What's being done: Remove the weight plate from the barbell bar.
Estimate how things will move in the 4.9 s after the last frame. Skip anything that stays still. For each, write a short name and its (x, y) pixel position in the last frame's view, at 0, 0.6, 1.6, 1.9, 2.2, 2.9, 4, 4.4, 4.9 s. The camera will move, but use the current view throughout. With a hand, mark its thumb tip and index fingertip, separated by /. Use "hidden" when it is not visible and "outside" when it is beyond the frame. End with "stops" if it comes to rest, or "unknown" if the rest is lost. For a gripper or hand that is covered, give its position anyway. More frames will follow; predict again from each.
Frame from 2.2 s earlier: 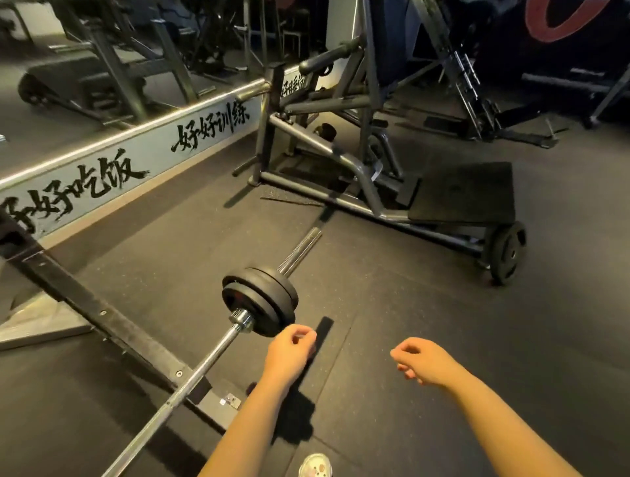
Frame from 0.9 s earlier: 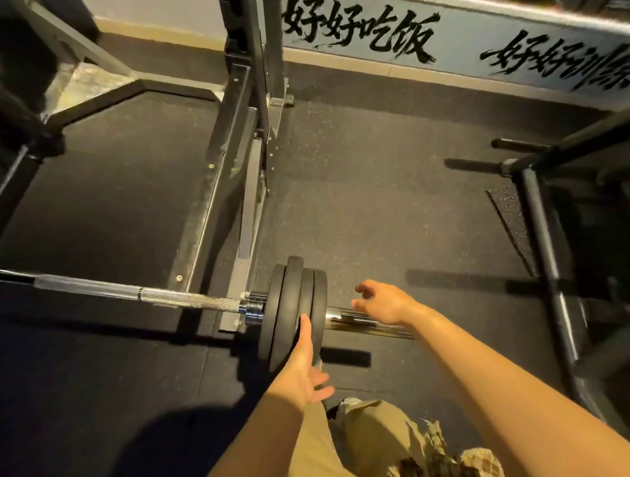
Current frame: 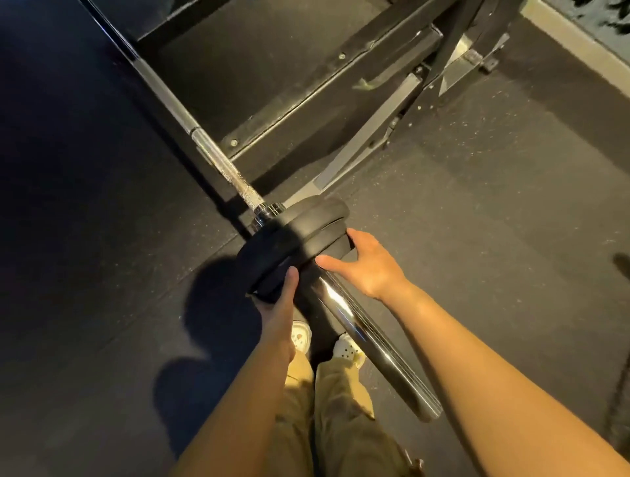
small black 2.5 kg weight plate: (320, 272) (321, 287) (320, 291) (323, 290) (322, 293) (334, 296) (351, 316) (353, 322) (368, 334)
left hand: (296, 269)/(263, 278) (296, 293)/(271, 291) (315, 255)/(284, 215) (312, 253)/(282, 216) (312, 255)/(282, 217) (309, 258)/(281, 221) (314, 256)/(287, 218) (310, 258)/(281, 220) (312, 256)/(286, 217)
right hand: (316, 257)/(346, 227) (326, 261)/(349, 241) (339, 258)/(345, 247) (347, 253)/(345, 251) (345, 264)/(345, 258) (337, 284)/(347, 270) (379, 281)/(375, 273) (354, 317)/(367, 297) (398, 291)/(389, 286)

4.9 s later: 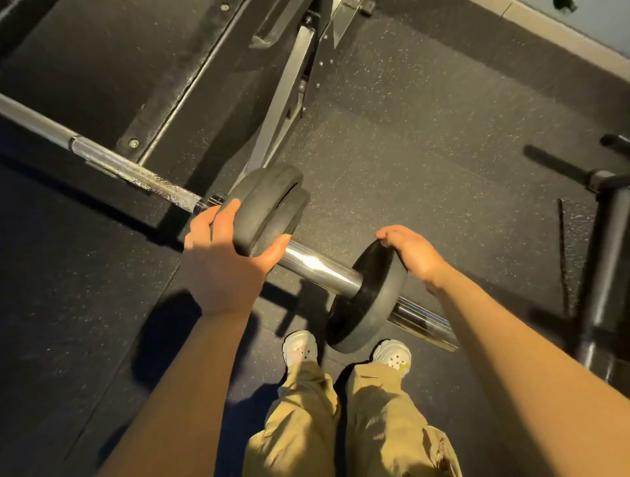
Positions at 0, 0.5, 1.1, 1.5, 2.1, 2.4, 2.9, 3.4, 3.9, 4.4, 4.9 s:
small black 2.5 kg weight plate: (367, 294) (376, 298) (383, 304) (391, 305) (402, 311) (412, 316) (437, 328) (442, 332) (456, 335) (458, 339) (464, 340)
left hand: (284, 233)/(235, 202) (282, 228)/(236, 206) (292, 218)/(247, 195) (291, 223)/(247, 195) (286, 218)/(245, 202) (289, 220)/(248, 205) (294, 220)/(246, 196) (290, 227)/(241, 196) (395, 336)/(412, 288) (372, 324)/(393, 297) (376, 324)/(395, 296)
right hand: (382, 237)/(371, 236) (384, 274)/(383, 250) (386, 297)/(390, 267) (408, 261)/(406, 239) (424, 287)/(424, 259) (437, 279)/(444, 253) (457, 294)/(480, 291) (459, 308)/(482, 316) (451, 331)/(478, 330) (462, 314)/(477, 292) (463, 294)/(472, 294)

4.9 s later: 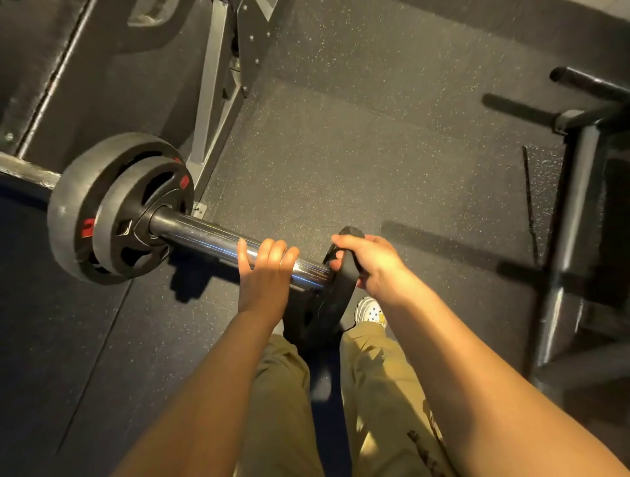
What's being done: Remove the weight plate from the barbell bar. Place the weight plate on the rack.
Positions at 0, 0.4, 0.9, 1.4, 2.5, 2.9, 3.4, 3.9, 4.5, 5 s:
small black 2.5 kg weight plate: (334, 285) (343, 284) (345, 291) (349, 293) outside outside hidden hidden hidden hidden
left hand: (271, 283)/(287, 254) (272, 289)/(289, 249) (275, 283)/(291, 253) (287, 280)/(292, 257) outside outside unknown
right hand: (328, 241)/(343, 240) (326, 304)/(344, 276) (351, 255)/(359, 249) (372, 245)/(375, 254) outside outside unknown

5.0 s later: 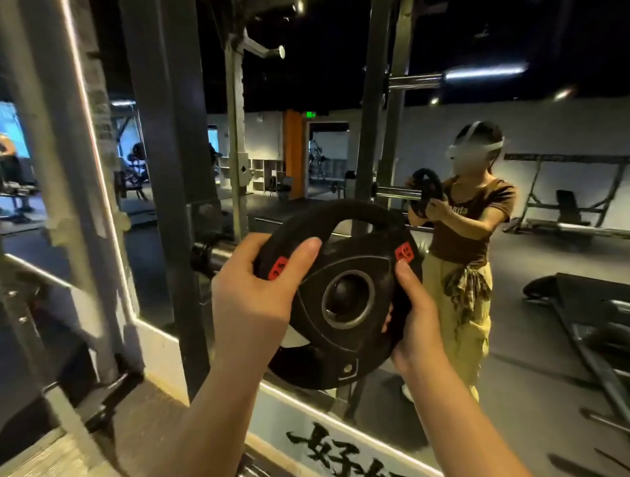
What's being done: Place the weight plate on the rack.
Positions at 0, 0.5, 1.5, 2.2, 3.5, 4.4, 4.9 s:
small black 2.5 kg weight plate: (341, 294) (341, 293) (340, 283) (320, 278) (286, 271) (240, 259) (222, 255)
left hand: (314, 241)/(299, 242) (332, 261)/(304, 249) (367, 225)/(343, 210) (329, 240)/(301, 218) (264, 239)/(244, 218) (204, 253)/(178, 226) (187, 266)/(153, 241)
right hand: (390, 266)/(373, 278) (389, 264)/(360, 261) (376, 271)/(326, 270) (356, 253)/(312, 260) unknown

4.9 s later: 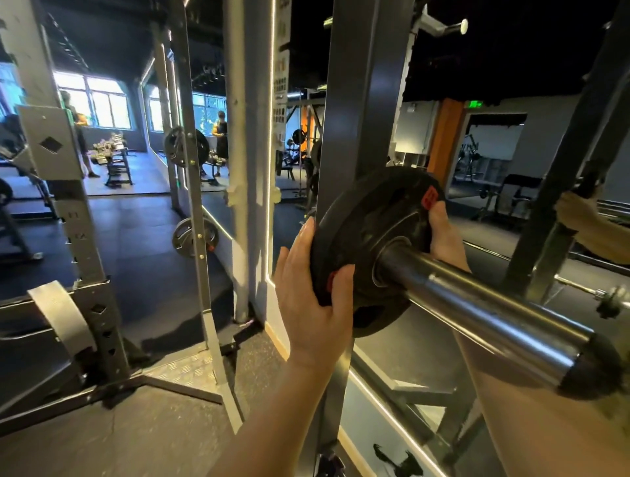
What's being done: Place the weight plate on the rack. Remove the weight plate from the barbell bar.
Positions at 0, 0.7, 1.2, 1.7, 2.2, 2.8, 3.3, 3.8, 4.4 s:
left hand: (345, 258)/(314, 222) (307, 469)/(298, 437) unknown

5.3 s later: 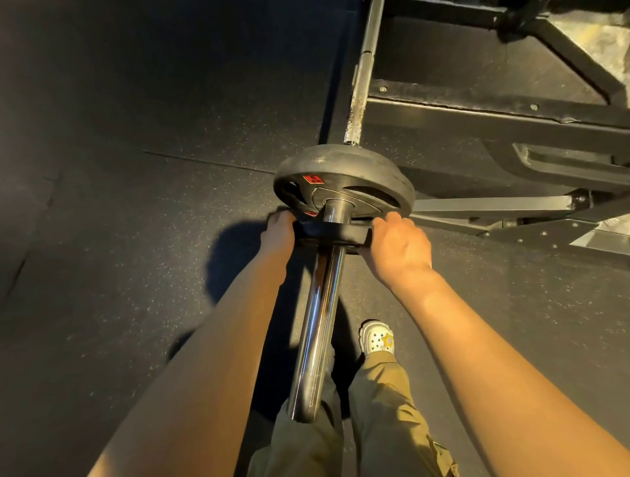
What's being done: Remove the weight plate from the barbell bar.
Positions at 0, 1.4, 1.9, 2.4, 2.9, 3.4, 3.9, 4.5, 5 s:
small black 2.5 kg weight plate: (332, 236) (334, 265) (331, 267) (331, 276) (323, 281) (330, 284) (330, 338) (318, 340) (321, 360)
left hand: (291, 215)/(287, 216) (311, 236)/(314, 255) (322, 250)/(320, 246) (296, 248)/(311, 255) (302, 257)/(312, 270) (290, 253)/(298, 265) (285, 310)/(292, 311) (280, 317)/(290, 319) (313, 382)/(296, 340)
right hand: (366, 237)/(375, 226) (363, 283)/(370, 268) (335, 275)/(337, 248) (342, 295)/(348, 273) (323, 291)/(318, 271) (340, 300)/(340, 281) (343, 356)/(342, 333) (324, 360)/(321, 338) (337, 383)/(335, 356)

